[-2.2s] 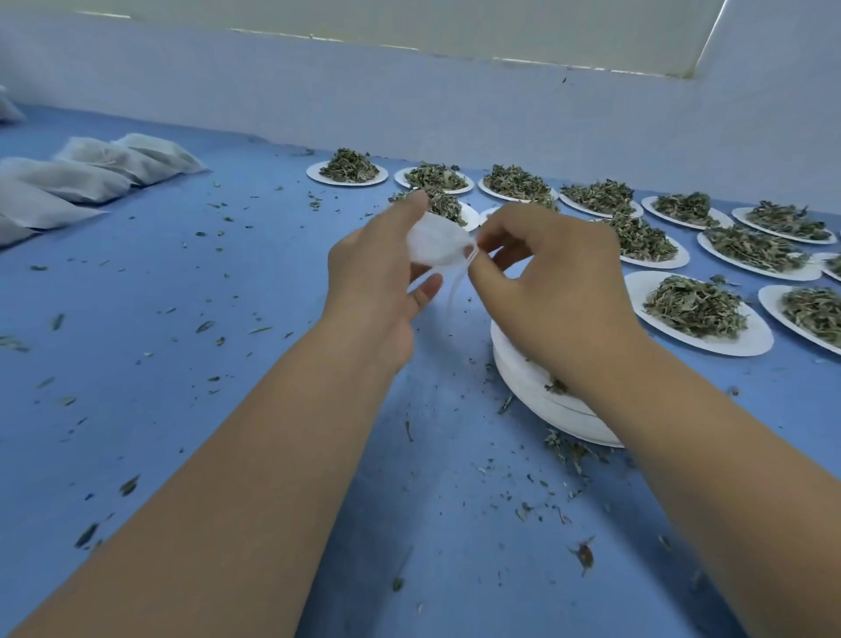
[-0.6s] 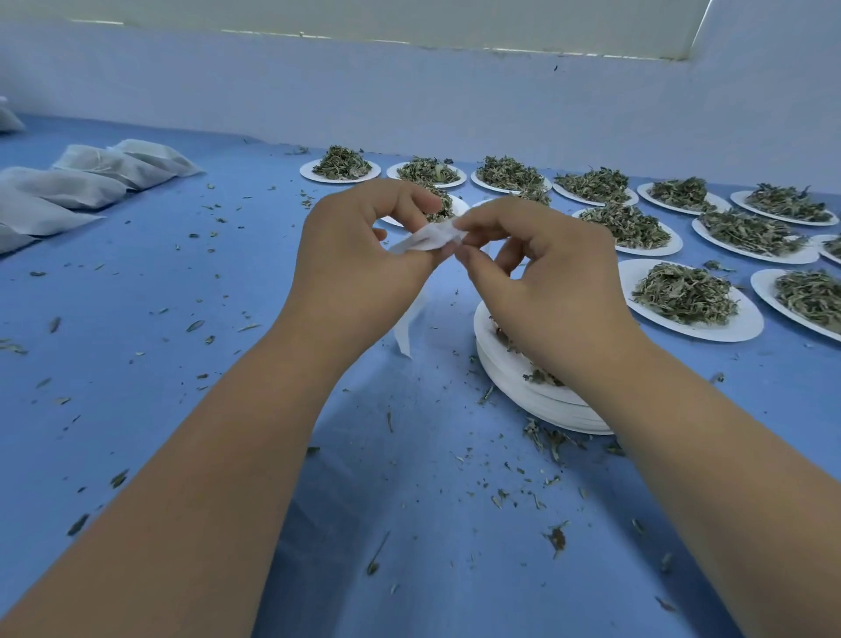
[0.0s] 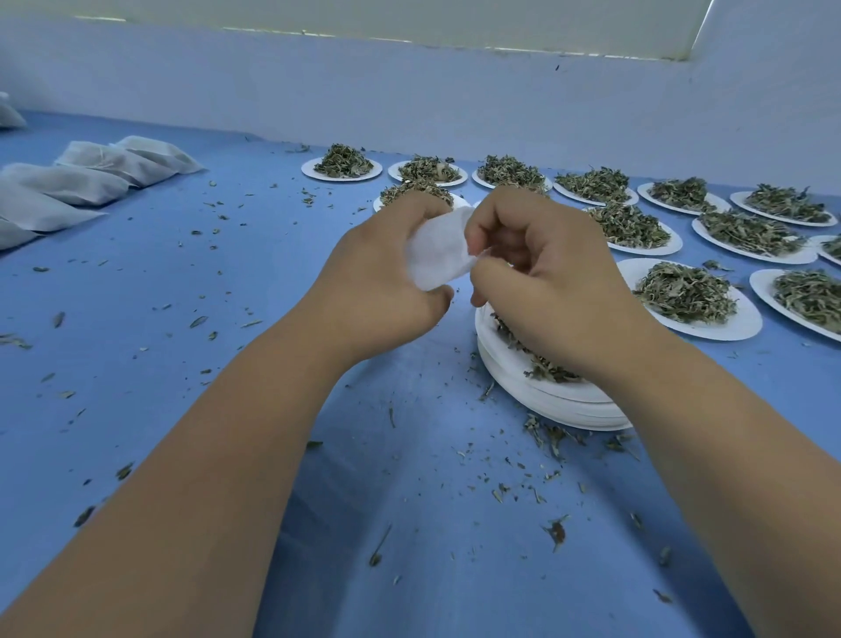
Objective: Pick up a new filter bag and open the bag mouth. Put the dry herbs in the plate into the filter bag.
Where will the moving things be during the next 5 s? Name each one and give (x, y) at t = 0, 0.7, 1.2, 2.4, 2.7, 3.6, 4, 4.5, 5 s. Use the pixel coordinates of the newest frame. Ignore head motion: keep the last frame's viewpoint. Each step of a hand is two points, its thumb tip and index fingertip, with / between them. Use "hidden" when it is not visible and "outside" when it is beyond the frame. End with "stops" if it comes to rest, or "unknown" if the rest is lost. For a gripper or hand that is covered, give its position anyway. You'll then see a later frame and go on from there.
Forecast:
white drawstring filter bag: (440, 250) (448, 264) (437, 238) (411, 222) (470, 261) (517, 288) (530, 299) (535, 299) (524, 291)
bunch of dried green herbs: (536, 359) (536, 359) (536, 359) (536, 359) (536, 359) (591, 301) (577, 312) (579, 319) (570, 304)
left hand: (446, 281)/(455, 222) (442, 292)/(461, 238) (449, 270)/(442, 241) (462, 227)/(420, 171) (473, 278)/(484, 221) (493, 306)/(495, 282) (491, 321)/(505, 295) (513, 323)/(520, 305) (527, 317)/(517, 292)
right hand: (490, 265)/(463, 256) (436, 313)/(457, 304) (520, 224)/(483, 206) (475, 254)/(484, 247) (531, 343)/(516, 291) (603, 288)/(599, 259) (554, 319)/(564, 288) (560, 313)/(581, 280) (563, 312)/(561, 271)

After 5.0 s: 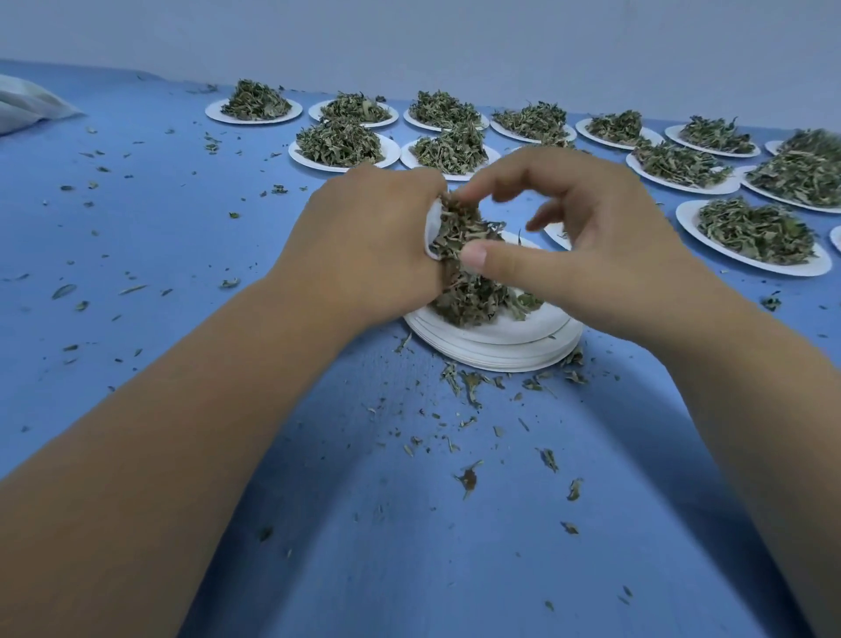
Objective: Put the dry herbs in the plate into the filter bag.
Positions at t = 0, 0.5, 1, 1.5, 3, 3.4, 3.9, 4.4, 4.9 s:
white drawstring filter bag: (434, 229) (443, 233) (444, 237) (455, 242) (399, 142) (375, 157) (380, 185) (391, 197) (390, 205)
bunch of dried green herbs: (461, 233) (477, 226) (469, 243) (467, 243) (379, 158) (353, 179) (348, 170) (371, 166) (372, 168)
left hand: (439, 258)/(426, 231) (444, 254)/(446, 205) (453, 251)/(469, 200) (462, 241)/(523, 123) (367, 153)/(369, 138) (365, 167)/(358, 145) (349, 148)/(348, 156) (365, 166)/(368, 130) (382, 190)/(384, 165)
right hand: (467, 246)/(465, 200) (458, 241)/(466, 209) (463, 253)/(465, 227) (446, 237)/(475, 180) (409, 158)/(424, 143) (399, 182)/(388, 155) (402, 169)/(387, 182) (429, 166)/(431, 199) (421, 181)/(416, 203)

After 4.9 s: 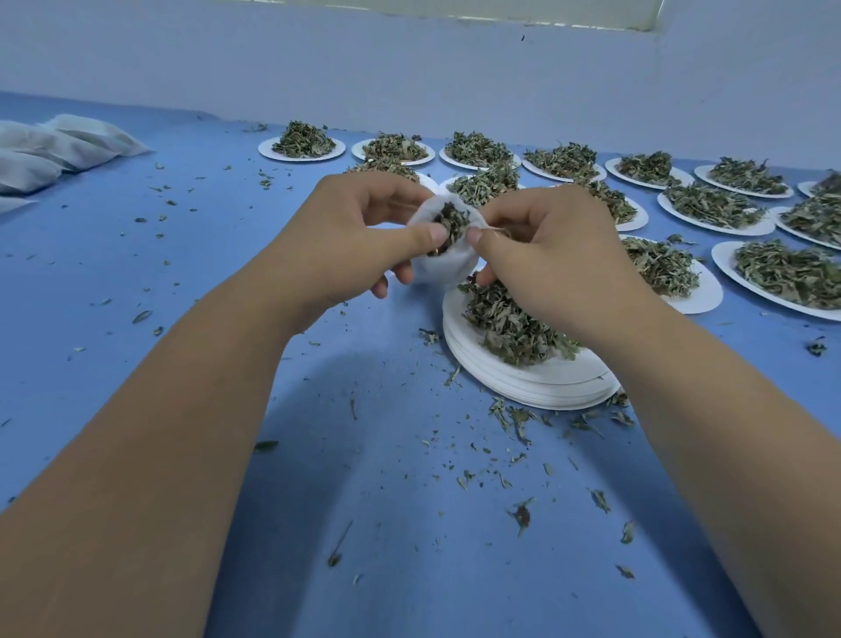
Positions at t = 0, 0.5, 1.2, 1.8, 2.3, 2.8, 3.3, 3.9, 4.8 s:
white drawstring filter bag: (444, 247) (434, 246) (447, 241) (448, 246) (447, 242) (449, 250) (458, 248) (417, 190) (400, 201)
bunch of dried green herbs: (449, 225) (430, 240) (447, 244) (457, 264) (503, 337) stops
left hand: (439, 235)/(440, 212) (421, 241)/(429, 221) (434, 226)/(420, 205) (461, 239)/(467, 205) (432, 231)/(449, 195) (423, 240)/(447, 197) (436, 243)/(480, 166) (452, 251)/(435, 191) (434, 232)/(404, 184)
right hand: (474, 227)/(468, 246) (478, 249)/(454, 239) (478, 229)/(458, 228) (483, 225)/(491, 230) (470, 237)/(450, 231) (463, 246)/(451, 228) (483, 219)/(489, 213) (480, 182)/(494, 172) (482, 225)/(475, 213)

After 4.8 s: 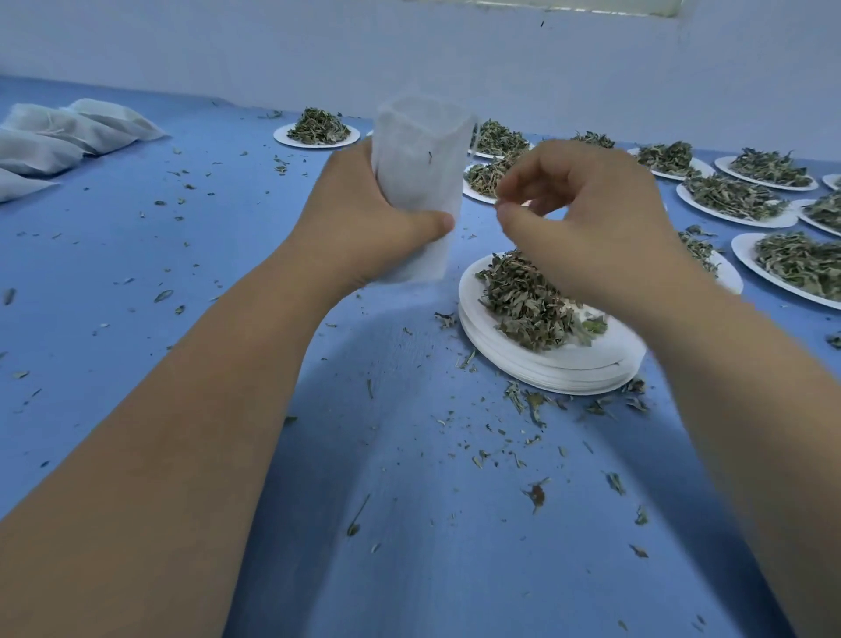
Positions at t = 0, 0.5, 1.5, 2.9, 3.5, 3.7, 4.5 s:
white drawstring filter bag: (420, 184) (444, 200) (486, 242) (481, 249) (473, 248) (489, 257) (496, 245)
bunch of dried green herbs: (532, 304) (532, 304) (552, 254) (520, 259) (512, 259) (517, 265) (511, 246)
left hand: (454, 215)/(425, 167) (409, 235)/(424, 192) (437, 257)/(457, 228) (487, 264)/(475, 252) (507, 263)/(471, 261) (511, 265)/(473, 268) (516, 252)/(514, 232)
right hand: (503, 208)/(495, 197) (532, 306)/(519, 248) (557, 248)/(544, 226) (531, 266)/(519, 240) (517, 267)/(515, 238) (530, 255)/(514, 241) (514, 255)/(513, 233)

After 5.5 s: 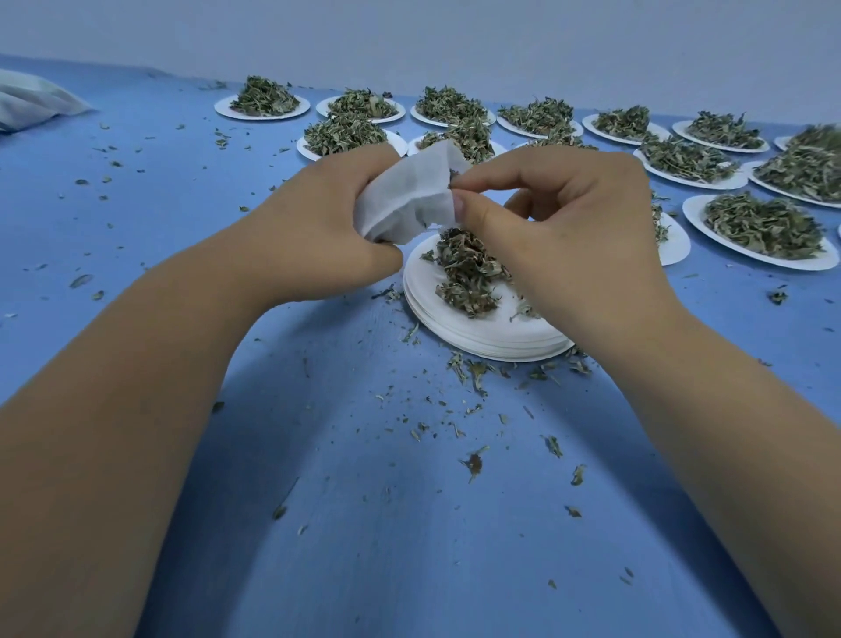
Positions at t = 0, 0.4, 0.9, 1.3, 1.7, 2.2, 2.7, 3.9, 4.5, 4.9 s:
white drawstring filter bag: (407, 195) (419, 191) (408, 215) (404, 171) (400, 169) (397, 205) (399, 196) (436, 224) (436, 235) (449, 244)
bunch of dried green herbs: (469, 271) (469, 271) (469, 271) (469, 271) (469, 271) (469, 271) (469, 271) (501, 204) (489, 226) (484, 225)
left hand: (390, 241)/(400, 214) (411, 246)/(427, 212) (388, 248)/(403, 233) (440, 234)/(425, 180) (441, 211)/(433, 171) (442, 184)/(457, 183) (384, 227)/(402, 174) (388, 253)/(396, 214) (443, 262)/(415, 243) (451, 261)/(425, 250)
right hand: (450, 191)/(453, 192) (441, 224)/(430, 198) (457, 222)/(439, 242) (490, 183)/(462, 160) (449, 189)/(451, 172) (446, 208)/(475, 205) (452, 280)/(450, 228) (494, 221)/(475, 178) (467, 243)/(460, 217) (468, 239)/(485, 227)

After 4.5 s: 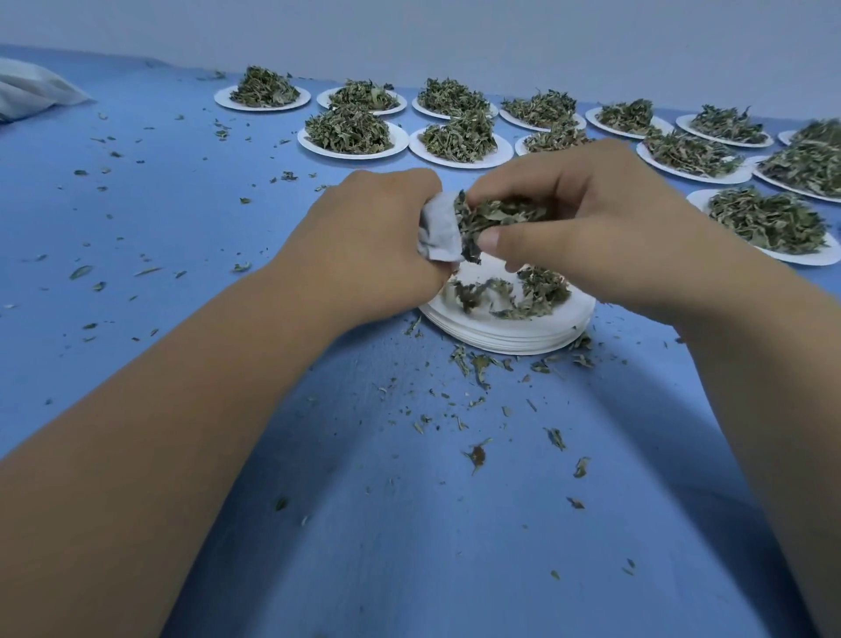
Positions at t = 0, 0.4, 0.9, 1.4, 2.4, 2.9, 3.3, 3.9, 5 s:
white drawstring filter bag: (440, 228) (453, 237) (443, 243) (457, 251) (470, 187) (462, 188) (454, 189) (491, 215) (463, 213)
bunch of dried green herbs: (495, 217) (491, 217) (472, 237) (481, 237) (510, 192) (491, 212) (478, 226) (492, 238) (464, 219)
left hand: (447, 255)/(419, 235) (455, 254)/(429, 242) (447, 258)/(421, 247) (457, 257)/(446, 243) (475, 202)/(459, 150) (453, 204)/(453, 186) (435, 209)/(440, 193) (460, 235)/(484, 209) (435, 200)/(452, 177)
right hand: (472, 235)/(466, 208) (472, 231)/(489, 219) (471, 247)/(462, 229) (466, 241)/(493, 203) (486, 200)/(497, 170) (479, 230)/(468, 186) (503, 234)/(474, 199) (477, 227)/(499, 218) (457, 227)/(473, 192)

